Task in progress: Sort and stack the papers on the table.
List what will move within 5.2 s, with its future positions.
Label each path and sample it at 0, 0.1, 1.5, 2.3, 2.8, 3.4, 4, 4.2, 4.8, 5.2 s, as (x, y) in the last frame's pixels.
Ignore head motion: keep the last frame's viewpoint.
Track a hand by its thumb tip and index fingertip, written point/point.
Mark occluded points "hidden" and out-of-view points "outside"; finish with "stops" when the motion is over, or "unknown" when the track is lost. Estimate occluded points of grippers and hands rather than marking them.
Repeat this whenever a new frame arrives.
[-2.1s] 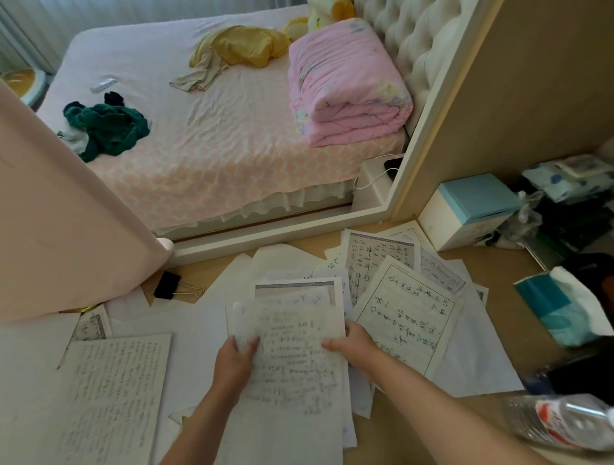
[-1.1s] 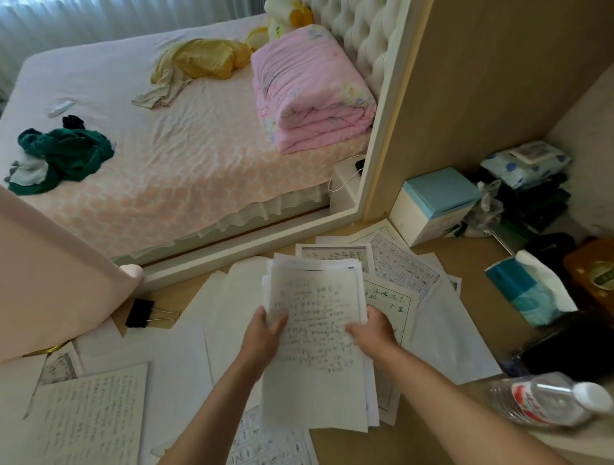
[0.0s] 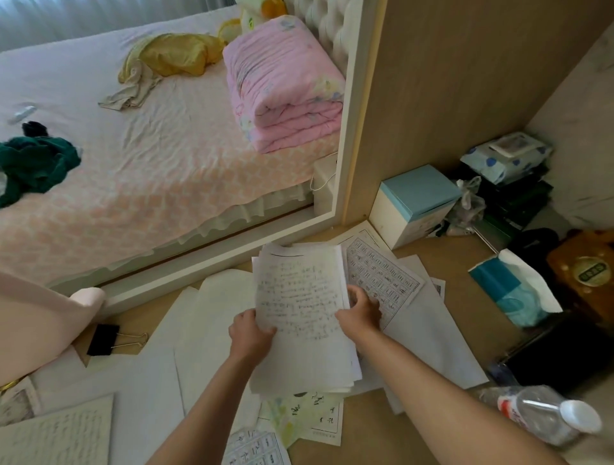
stack of handwritten papers: (303, 321) (300, 322) (339, 313) (294, 353) (271, 372) (287, 377) (276, 379) (270, 381) (316, 410) (316, 410)
thin off-white sheet: (436, 336) (436, 336) (436, 336) (420, 325) (409, 324) (378, 350) (357, 350) (321, 330) (210, 360) (178, 417)
left hand: (273, 326)/(262, 317) (274, 326)/(262, 315) (291, 310)/(284, 313) (265, 352)/(262, 330) (236, 356)/(234, 348) (261, 353)/(259, 342) (232, 364)/(234, 355) (219, 379)/(216, 365) (173, 412)/(180, 404) (142, 411)/(171, 414)
right hand: (343, 316)/(344, 290) (339, 317)/(355, 296) (372, 309)/(382, 312) (352, 316)/(368, 296) (350, 317)/(350, 291) (363, 324)/(398, 292) (369, 304)/(368, 272) (334, 293)/(348, 246) (193, 451)/(183, 430) (148, 392)/(162, 382)

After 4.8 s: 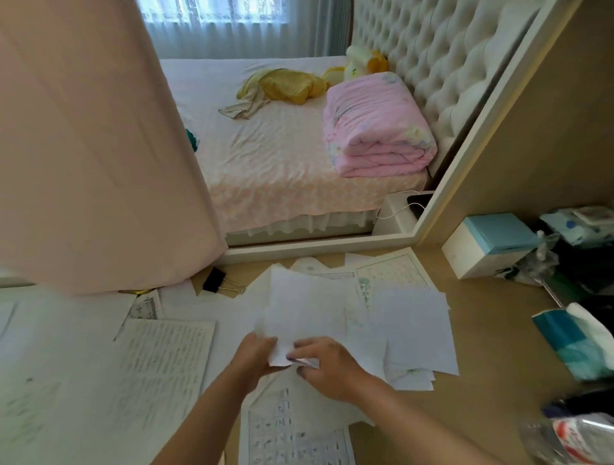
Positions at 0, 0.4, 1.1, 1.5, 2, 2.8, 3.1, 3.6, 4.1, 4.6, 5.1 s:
thin off-white sheet: (307, 312) (286, 340) (317, 365) (321, 348) (313, 339) (323, 331) (323, 331) (323, 331) hidden hidden hidden
plain white sheet: (413, 328) (413, 328) (413, 328) (413, 328) (413, 328) (412, 329) (422, 316) (352, 274) (321, 341) (343, 335) (343, 335)
white sheet paired with green-edged sheet: hidden hidden hidden hidden hidden hidden hidden (426, 324) (411, 329) (412, 325) (408, 288)
left hand: (281, 337)/(281, 336) (278, 318)/(292, 330) (316, 312)/(324, 319) (286, 332)/(271, 314) (277, 344)/(285, 331) (339, 343)/(341, 307) (352, 335)/(343, 305) (339, 295)/(338, 290) (292, 336)/(281, 320) (309, 337)/(273, 318) (310, 336)/(288, 319)
right hand: (296, 367)/(287, 351) (287, 305)/(281, 310) (351, 320)/(340, 332) (352, 339)/(350, 336) (348, 320)/(354, 318) (405, 318)/(414, 292) (424, 283)/(425, 277) (339, 325)/(331, 319) (394, 326)/(384, 310) (382, 317)/(382, 289) (421, 263)/(419, 263)

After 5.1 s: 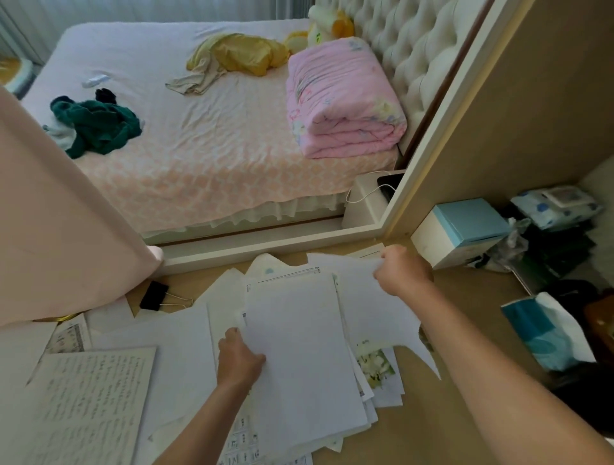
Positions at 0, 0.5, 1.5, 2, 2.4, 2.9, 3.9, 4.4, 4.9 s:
stack of handwritten papers: (302, 364) (302, 364) (294, 364) (298, 375) (309, 394) (298, 380) (273, 385) (236, 417) (231, 412)
white sheet paired with green-edged sheet: (369, 302) (304, 306) (297, 357) (298, 372) hidden hidden hidden hidden hidden
left hand: (266, 355)/(241, 336) (254, 299)/(269, 295) (263, 340)/(229, 329) (271, 348)/(251, 336) (274, 377)/(269, 361) (277, 351)/(257, 336) (231, 373)/(219, 350) (179, 422)/(140, 393) (139, 397)/(144, 376)
right hand: (386, 266)/(384, 265) (350, 296)/(360, 297) (319, 342)/(338, 322) (327, 342)/(334, 327) (329, 364)/(334, 348) (323, 339)/(334, 313) (324, 366)/(323, 341) (282, 411)/(300, 372) (284, 408)/(297, 365)

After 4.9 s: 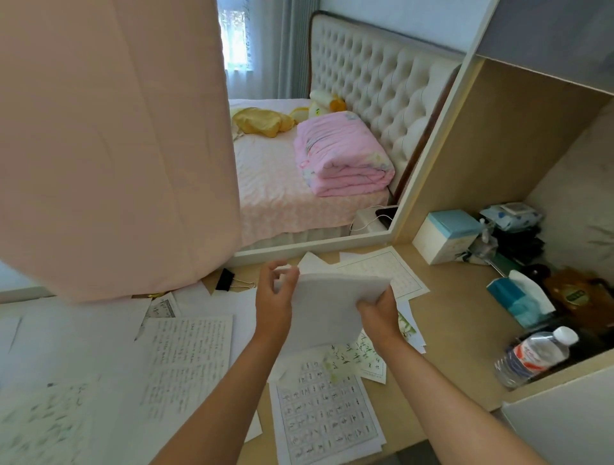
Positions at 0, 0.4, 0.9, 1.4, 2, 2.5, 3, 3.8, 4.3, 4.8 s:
stack of handwritten papers: (328, 307) (320, 309) (320, 308) (321, 298) (190, 384) (180, 391) (170, 365) stops
blank white sheet: hidden hidden hidden hidden (319, 304) (319, 304) (319, 304) (346, 289) (405, 296) (418, 280)
blank white sheet: hidden hidden hidden hidden (284, 309) (284, 309) (284, 309) (284, 309) (284, 309) (291, 330)
green floral calligraphy sheet: (360, 353) (360, 353) (360, 353) (360, 353) (360, 353) (360, 353) (360, 353) (394, 295) (384, 284) (384, 284)
left hand: (296, 269)/(292, 265) (283, 269)/(284, 268) (295, 311)/(283, 294) (284, 305)/(284, 299) (148, 378)/(137, 374) (145, 386)/(118, 363) (251, 330)/(247, 312) (323, 340)/(327, 331) (372, 306)/(364, 301) (314, 300)/(282, 272)
right hand: (358, 309)/(363, 283) (352, 315)/(354, 289) (348, 318)/(358, 296) (356, 308)/(361, 292) (226, 367)/(229, 357) (209, 382)/(219, 367) (334, 338)/(334, 327) (389, 320)/(391, 313) (403, 324)/(401, 324) (373, 331)/(366, 305)

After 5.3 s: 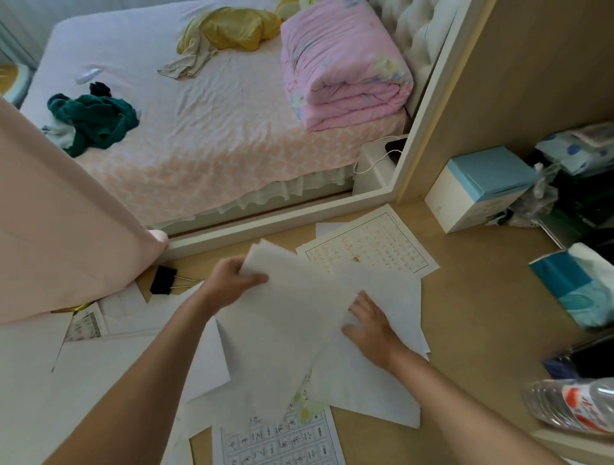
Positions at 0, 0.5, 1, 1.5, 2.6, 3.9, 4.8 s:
blank white sheet: (374, 355) (374, 355) (463, 422) (435, 411) hidden hidden hidden
blank white sheet: (278, 326) (373, 325) (363, 327) (368, 317) hidden hidden hidden
green floral calligraphy sheet: (305, 403) (308, 349) (318, 368) (322, 327) hidden hidden hidden
grid sheet with red writing: (372, 246) (372, 246) (372, 246) (372, 246) (331, 256) (337, 276) hidden
bluish-white sheet: (328, 229) (328, 229) (328, 229) (328, 229) (328, 229) (362, 291) (359, 309)
bundle of white papers: hidden hidden hidden hidden (380, 278) (296, 318) (365, 324)
left hand: (267, 277)/(265, 271) (321, 307)/(301, 277) (309, 311)/(313, 317) (302, 315)/(307, 310) (319, 269)/(301, 247) (265, 328)/(252, 321) (290, 314)/(283, 298)
right hand: (338, 325)/(337, 305) (406, 322)/(425, 317) (400, 324)/(410, 313) (409, 309)/(412, 317) (415, 295)/(415, 287) (384, 308)/(394, 287) (392, 308)/(393, 299)

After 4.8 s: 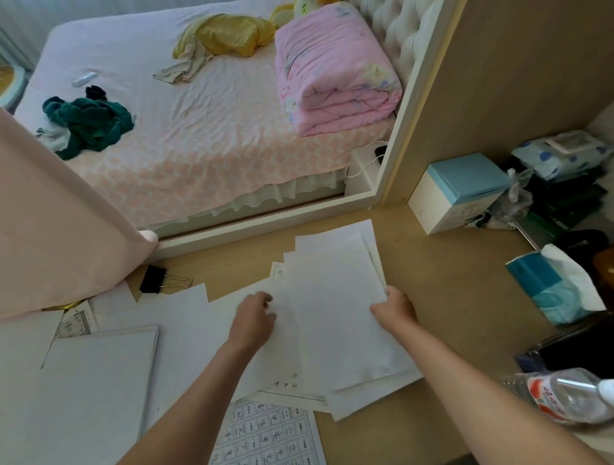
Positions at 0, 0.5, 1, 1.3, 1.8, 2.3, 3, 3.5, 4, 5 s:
bluish-white sheet: (341, 307) (347, 302) (342, 301) (345, 296) (316, 250) hidden hidden hidden hidden hidden
translucent white sheet: (264, 345) (259, 346) (255, 350) (255, 314) (306, 342) hidden hidden hidden hidden hidden
bundle of white papers: (347, 321) (351, 319) (346, 316) (348, 310) (309, 329) (306, 329) (322, 326) (277, 377) (235, 460) outside
left hand: (274, 312)/(269, 296) (264, 323)/(247, 287) (260, 304)/(252, 295) (242, 265)/(243, 266) (266, 297)/(268, 290) (283, 323)/(256, 300) (282, 331)/(257, 305) (233, 364)/(228, 338) (196, 451)/(171, 426) (185, 463)/(168, 432)
right hand: (372, 306)/(374, 297) (374, 304)/(374, 298) (368, 307)/(367, 301) (369, 303)/(369, 296) (330, 290)/(329, 297) (332, 318)/(349, 296) (343, 314)/(345, 304) (298, 347)/(305, 333) (274, 419)/(302, 382) (250, 426)/(278, 402)

